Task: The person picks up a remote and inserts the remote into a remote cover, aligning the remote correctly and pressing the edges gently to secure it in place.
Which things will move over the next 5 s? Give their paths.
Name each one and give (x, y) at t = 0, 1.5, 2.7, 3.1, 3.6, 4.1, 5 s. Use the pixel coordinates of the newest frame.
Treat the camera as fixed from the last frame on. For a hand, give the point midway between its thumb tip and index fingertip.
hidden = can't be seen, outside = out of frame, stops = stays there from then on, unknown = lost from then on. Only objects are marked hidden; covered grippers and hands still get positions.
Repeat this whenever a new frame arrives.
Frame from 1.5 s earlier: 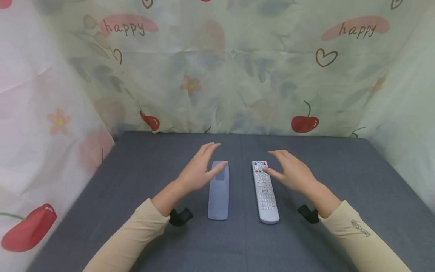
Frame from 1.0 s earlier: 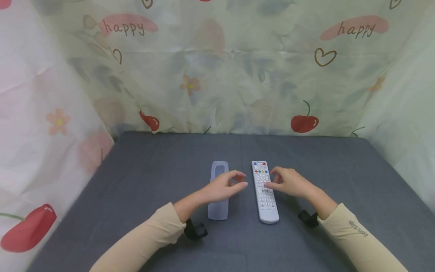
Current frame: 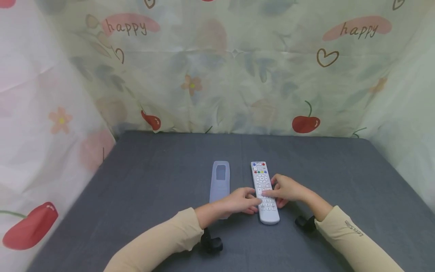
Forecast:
white remote control: (264, 191) (242, 171) (243, 159) (238, 167) stops
left hand: (256, 193) (235, 167) (233, 162) (234, 161) (232, 160) stops
right hand: (264, 187) (244, 173) (244, 161) (244, 166) (246, 163) (246, 157) (242, 158)

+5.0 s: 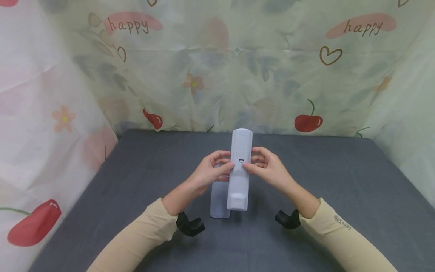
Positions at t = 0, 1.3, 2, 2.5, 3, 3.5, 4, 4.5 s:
white remote control: (240, 169) (243, 170) (245, 166) (247, 157) (244, 154) (244, 153) (242, 154) (238, 155)
left hand: (233, 158) (216, 172) (216, 174) (216, 173) stops
right hand: (244, 157) (246, 160) (249, 157) (252, 150) (250, 147) (249, 146) (246, 148) (243, 148)

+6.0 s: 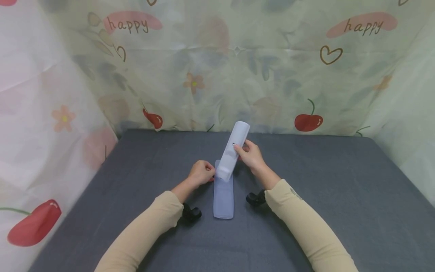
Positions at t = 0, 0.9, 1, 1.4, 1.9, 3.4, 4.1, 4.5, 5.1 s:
white remote control: (232, 152) (231, 153) (231, 153) (231, 153) (240, 145) (235, 151) (227, 143) (230, 143) (239, 147)
translucent remote cover: (224, 190) (224, 190) (224, 190) (223, 190) (230, 187) (235, 195) (233, 184) (236, 185) (233, 188)
left hand: (214, 171) (215, 169) (215, 169) (217, 167) (223, 161) (231, 156) (226, 146) (228, 147) (231, 149)
right hand: (236, 142) (233, 143) (233, 143) (234, 141) (242, 136) (239, 140) (242, 161) (240, 157) (240, 143)

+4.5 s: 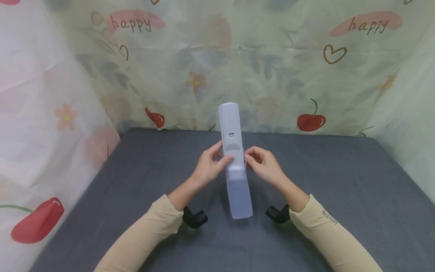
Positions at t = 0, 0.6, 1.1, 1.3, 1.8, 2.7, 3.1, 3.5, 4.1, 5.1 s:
white remote control: (232, 143) (241, 147) (246, 142) (245, 142) (241, 145) (232, 145) (236, 145) (238, 146) (244, 147) (242, 150)
left hand: (230, 146) (233, 148) (230, 160) (231, 160) (229, 159) (229, 145) (232, 144) (233, 144) (231, 145) (232, 151)
right hand: (242, 157) (242, 143) (247, 140) (246, 139) (243, 142) (244, 157) (246, 153) (247, 151) (247, 139) (244, 143)

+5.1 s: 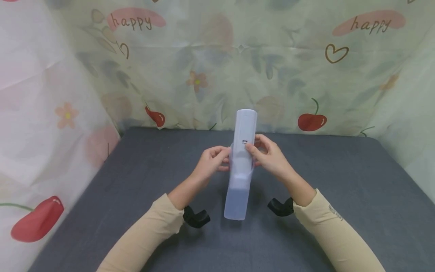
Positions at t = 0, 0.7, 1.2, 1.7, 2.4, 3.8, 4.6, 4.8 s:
left hand: (233, 151) (230, 141) (232, 140) (235, 145) (234, 155) (233, 145) (236, 144) (237, 144)
right hand: (245, 143) (247, 157) (247, 153) (247, 141) (254, 137) (248, 147) (247, 156) (248, 155)

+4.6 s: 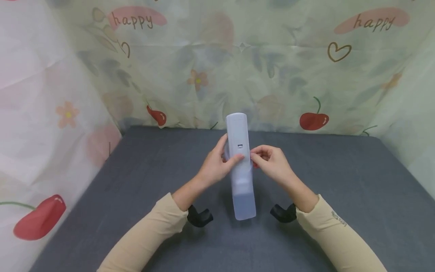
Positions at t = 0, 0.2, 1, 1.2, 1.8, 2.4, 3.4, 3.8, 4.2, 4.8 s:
left hand: (237, 143) (239, 143) (242, 148) (237, 146) (234, 155) (235, 153) (235, 143) (236, 144) (238, 143) (239, 143)
right hand: (249, 155) (249, 155) (248, 144) (251, 141) (251, 139) (250, 141) (251, 157) (250, 158) (252, 156) (253, 151)

